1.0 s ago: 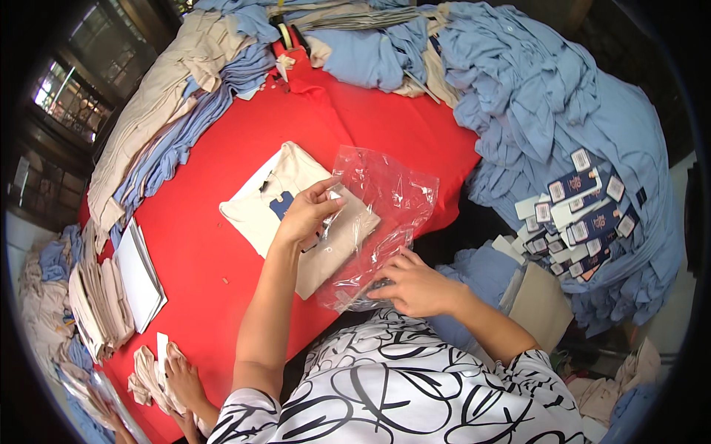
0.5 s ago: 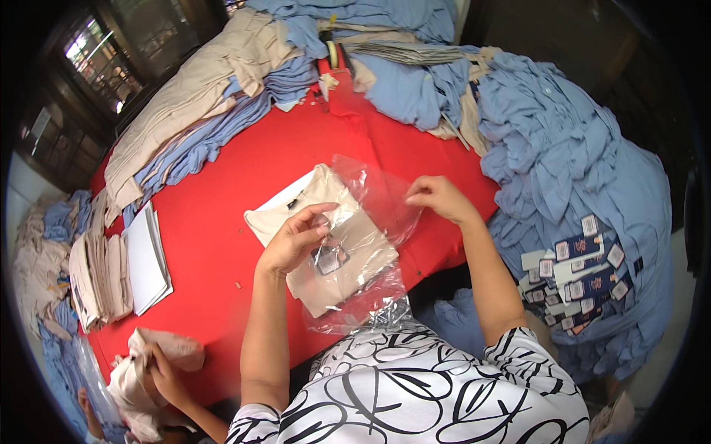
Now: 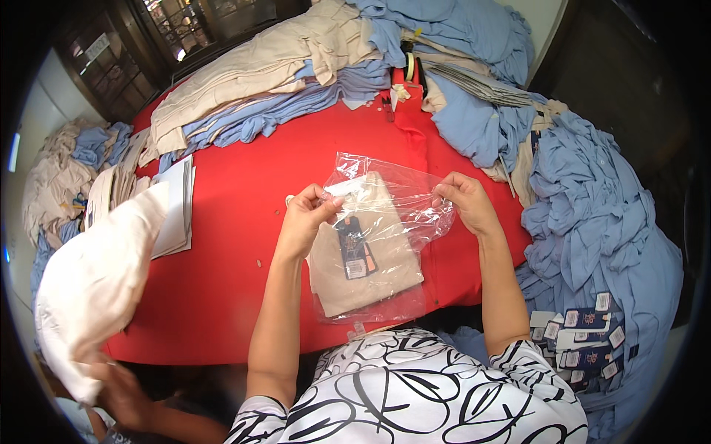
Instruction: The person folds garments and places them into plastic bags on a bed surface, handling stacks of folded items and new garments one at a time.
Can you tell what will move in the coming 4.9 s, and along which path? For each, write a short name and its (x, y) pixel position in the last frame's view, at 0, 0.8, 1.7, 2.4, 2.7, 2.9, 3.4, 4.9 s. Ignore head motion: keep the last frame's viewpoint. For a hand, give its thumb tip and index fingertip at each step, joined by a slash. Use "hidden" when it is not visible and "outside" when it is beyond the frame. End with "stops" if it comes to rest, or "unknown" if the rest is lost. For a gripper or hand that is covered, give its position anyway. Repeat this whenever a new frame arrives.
clear plastic bag: (380, 235) (327, 312) (355, 332) (377, 315) (376, 306) (378, 299) (374, 298) (366, 278)
left hand: (339, 199)/(334, 201) (318, 266)/(312, 259) (319, 312)/(319, 314) (334, 287)/(329, 284) (329, 285)/(323, 274) (329, 285)/(322, 269) (325, 289)/(322, 264) (308, 249)/(308, 246)
right hand: (436, 188)/(436, 193) (374, 296)/(347, 272) (406, 303)/(403, 294) (429, 265)/(429, 261) (418, 243)/(416, 237) (415, 242)/(409, 236) (417, 246)/(416, 242) (392, 209)/(391, 206)

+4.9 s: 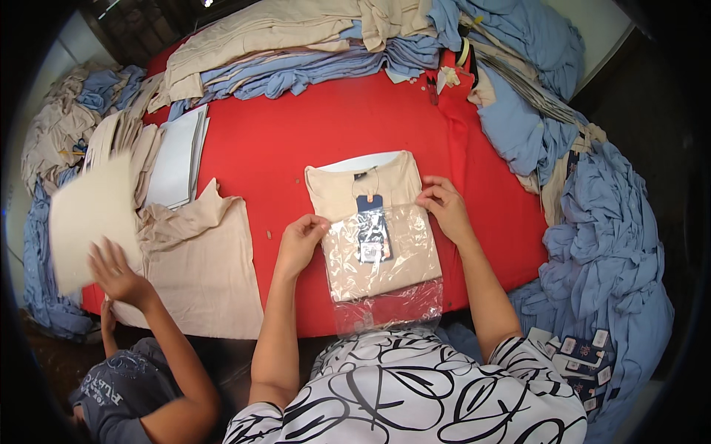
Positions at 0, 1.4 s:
clear plastic bag: (383, 266) (331, 194)
folded cream shirt with navy tag: (372, 225) (341, 190)
left hand: (326, 226)/(326, 222) (418, 174)/(403, 175)

